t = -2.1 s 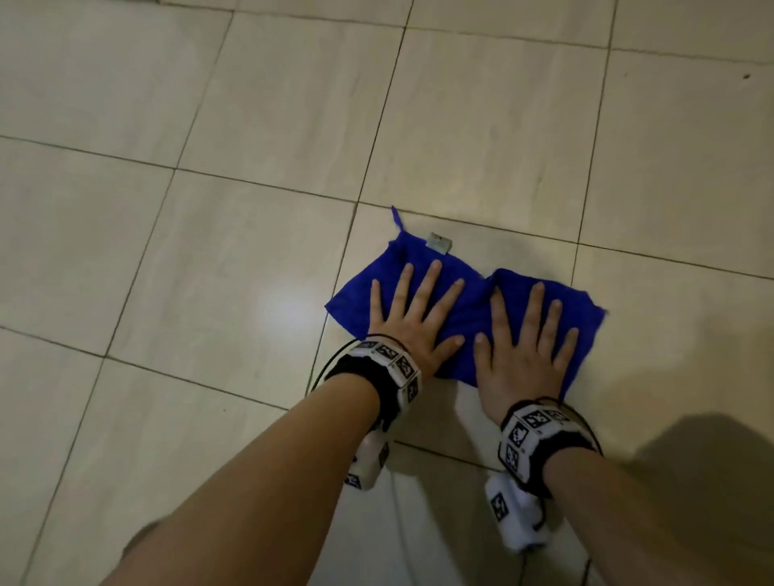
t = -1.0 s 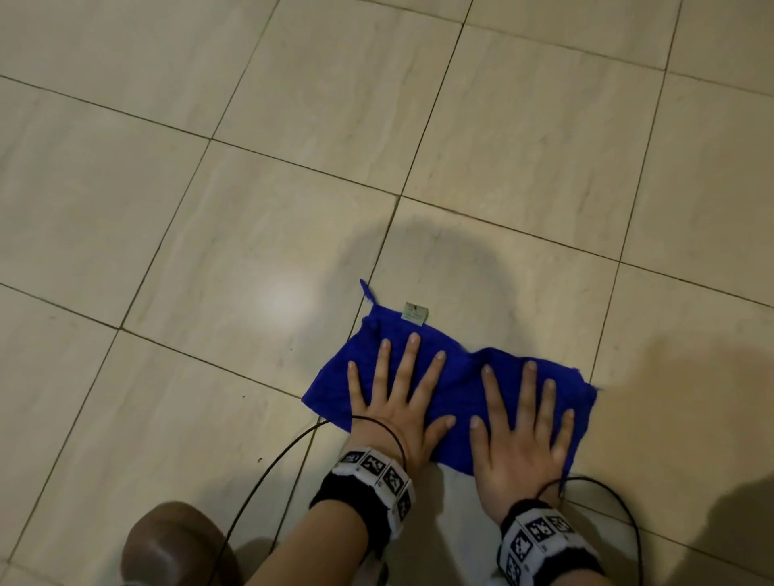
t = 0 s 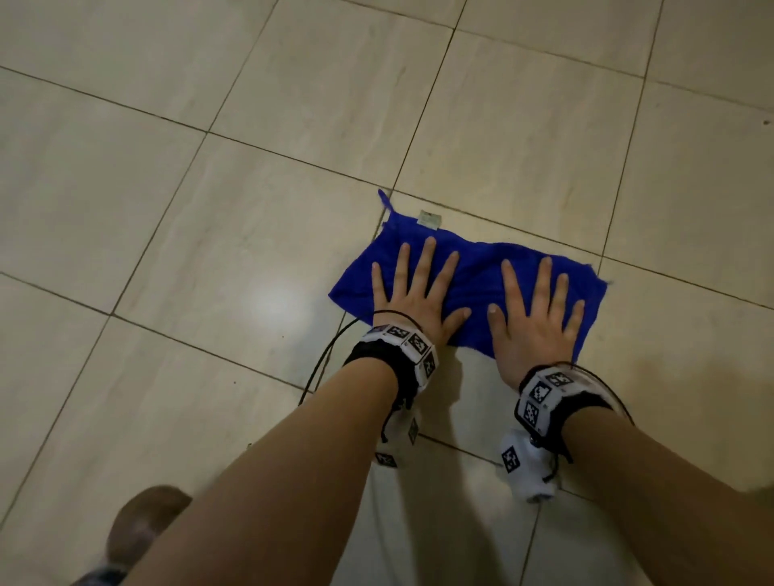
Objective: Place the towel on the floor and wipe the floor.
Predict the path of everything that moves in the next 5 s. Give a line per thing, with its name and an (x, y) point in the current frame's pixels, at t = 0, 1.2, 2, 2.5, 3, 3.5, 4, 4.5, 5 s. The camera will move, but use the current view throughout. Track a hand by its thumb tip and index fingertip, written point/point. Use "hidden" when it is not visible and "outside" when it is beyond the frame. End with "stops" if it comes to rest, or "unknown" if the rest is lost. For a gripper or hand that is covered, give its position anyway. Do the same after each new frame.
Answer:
blue towel: (470, 285) (400, 270) (321, 301) (272, 325) (252, 187) (231, 263) (255, 329) (205, 247) (213, 248)
left hand: (471, 306)/(453, 248) (396, 280)/(379, 226) (319, 309)/(309, 253) (265, 341)/(254, 279) (258, 200)/(231, 145) (237, 273)/(208, 217) (252, 361)/(247, 307) (208, 258)/(179, 208) (212, 267)/(197, 227)
right hand: (494, 302)/(512, 264) (418, 288)/(437, 249) (333, 312)/(361, 284) (281, 334)/(312, 314) (270, 204)/(283, 164) (245, 275)/(263, 241) (260, 363)/(272, 315) (222, 263)/(237, 225) (218, 258)/(241, 224)

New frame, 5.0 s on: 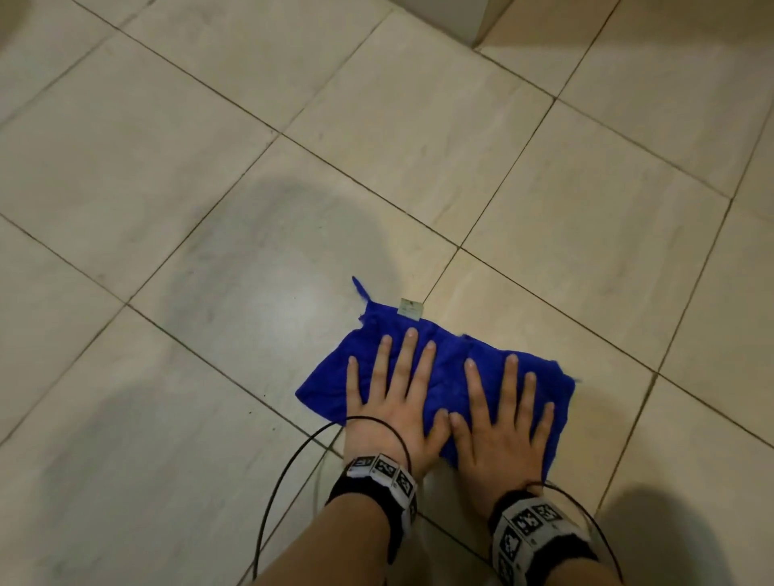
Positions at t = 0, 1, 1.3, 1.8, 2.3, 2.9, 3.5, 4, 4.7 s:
blue towel: (441, 387) (274, 500) (266, 500) (285, 534) (279, 519) (191, 482) (184, 547) outside outside
left hand: (440, 413)/(420, 351) (271, 517)/(211, 487) (264, 517)/(203, 496) (286, 562)/(221, 545) (284, 538)/(233, 520) (201, 485)/(132, 477) (192, 546)/(103, 560) outside outside
right hand: (454, 409)/(475, 365) (289, 495)/(275, 438) (281, 501)/(267, 442) (304, 537)/(285, 471) (292, 526)/(266, 468) (205, 478)/(176, 426) (198, 532)/(162, 477) outside/(268, 551) outside/(258, 572)

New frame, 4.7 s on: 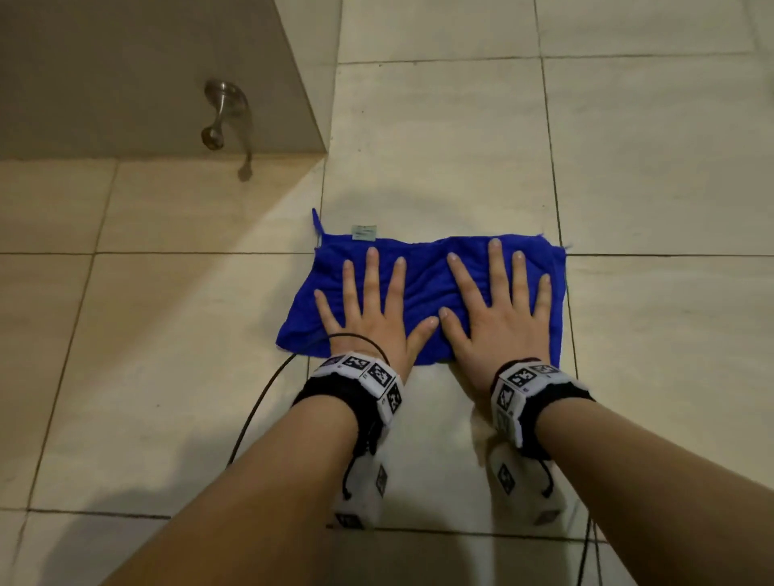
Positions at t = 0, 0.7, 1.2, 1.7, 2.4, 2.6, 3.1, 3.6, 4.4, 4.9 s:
blue towel: (424, 301) (422, 493) (427, 480) (444, 392) (406, 361) (325, 363) (246, 384) (345, 373) (338, 385) (167, 443)
left hand: (440, 311)/(396, 257) (430, 515)/(405, 439) (434, 505)/(411, 429) (448, 418)/(428, 351) (399, 377)/(387, 322) (314, 369)/(298, 319) (240, 379)/(206, 337) (336, 370)/(302, 324) (324, 381)/(305, 335) (151, 425)/(125, 384)
right hand: (444, 306)/(460, 253) (444, 528)/(476, 466) (447, 504)/(477, 447) (456, 403)/(485, 352) (423, 367)/(448, 316) (341, 366)/(362, 313) (260, 398)/(273, 339) (363, 379)/(385, 324) (358, 386)/(382, 332) (184, 465)/(200, 399)

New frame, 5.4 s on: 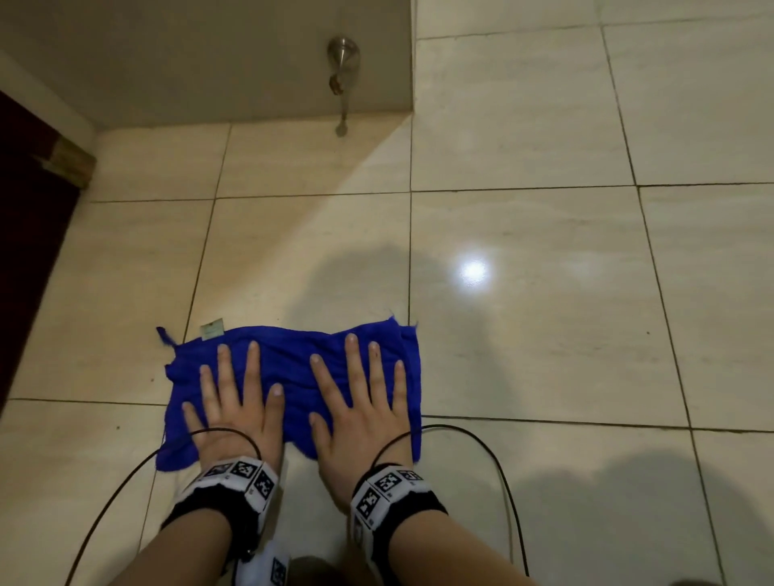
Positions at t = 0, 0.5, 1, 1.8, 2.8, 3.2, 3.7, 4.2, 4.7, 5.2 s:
blue towel: (294, 391) (299, 394) (315, 293) (323, 179) (460, 150) (436, 166) (287, 172) (238, 160) (232, 159) (232, 158)
left hand: (271, 383)/(242, 345) (283, 382)/(250, 342) (295, 284)/(272, 251) (305, 170)/(284, 143) (453, 156)/(439, 120) (414, 164)/(406, 129) (269, 170)/(253, 140) (221, 155)/(205, 127) (224, 149)/(207, 122) (219, 155)/(202, 125)
right hand: (312, 418)/(324, 357) (319, 417)/(330, 359) (332, 298)/(342, 249) (336, 181)/(342, 140) (466, 174)/(483, 139) (445, 178)/(466, 140) (290, 178)/(310, 139) (237, 172)/(259, 128) (236, 184)/(262, 139) (225, 173)/(249, 135)

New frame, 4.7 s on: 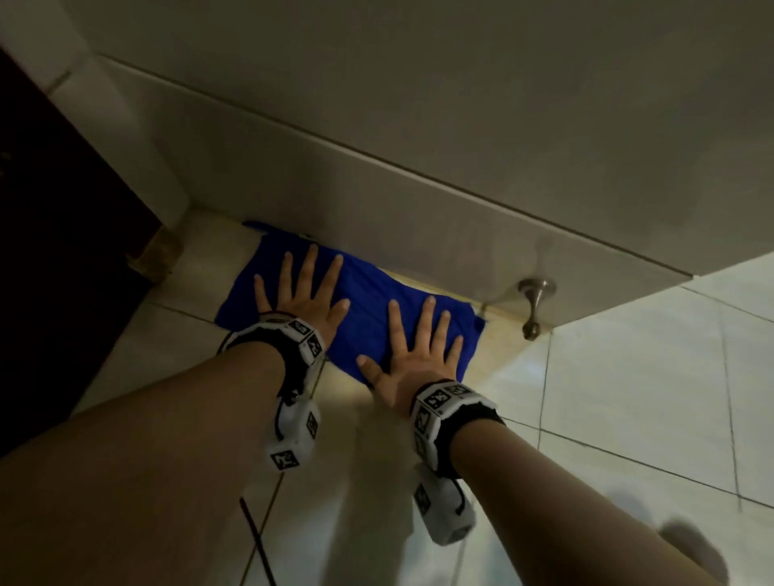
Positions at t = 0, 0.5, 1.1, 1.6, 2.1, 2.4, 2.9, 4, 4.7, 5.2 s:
blue towel: (356, 314) (355, 313) (292, 287) (265, 364) outside outside (252, 525) (323, 304) (264, 498) outside
left hand: (349, 297)/(338, 256) (338, 298)/(328, 255) (279, 272)/(251, 227) (248, 355)/(223, 301) outside/(162, 550) outside (225, 527)/(189, 482) (305, 296)/(284, 254) (233, 507)/(219, 441) outside/(210, 580)
right hand: (358, 355)/(396, 303) (352, 342)/(385, 297) (292, 323)/(321, 270) (275, 405)/(300, 342) outside/(274, 554) outside/(281, 585) (286, 549)/(289, 480) (339, 326)/(354, 284) (286, 543)/(305, 473) outside

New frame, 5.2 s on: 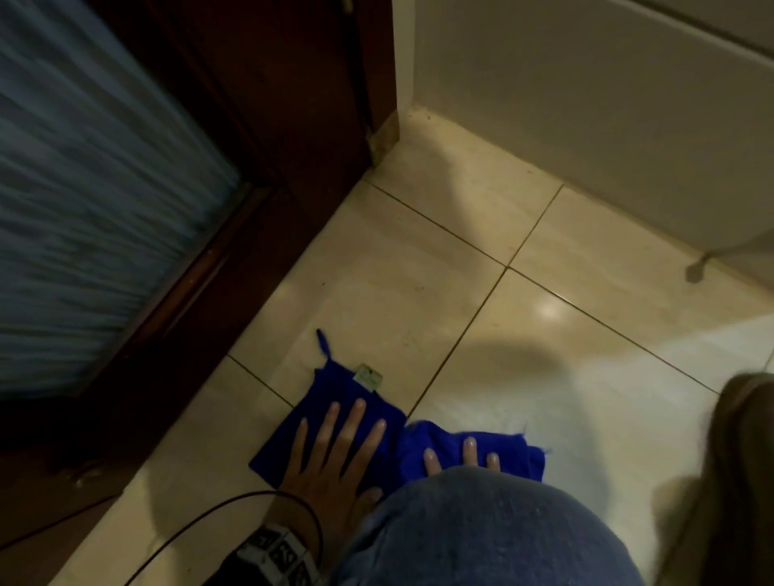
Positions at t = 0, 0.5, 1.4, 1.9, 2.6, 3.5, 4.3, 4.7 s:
blue towel: (394, 455) (464, 328) (522, 217) (459, 356) (434, 396) (360, 374) (348, 550) (339, 544)
left hand: (379, 503)/(372, 417) (446, 321)/(434, 266) (512, 207)/(505, 159) (446, 349)/(436, 290) (421, 389)/(412, 334) (342, 363)/(304, 315) (339, 578)/(291, 523) (340, 556)/(305, 509)
right hand: outside/(394, 576) (483, 367)/(503, 322) (540, 247)/(567, 209) (475, 399)/(501, 355) (451, 441)/(474, 394) (389, 401)/(395, 346) (377, 585)/(375, 506) (359, 567)/(343, 500)

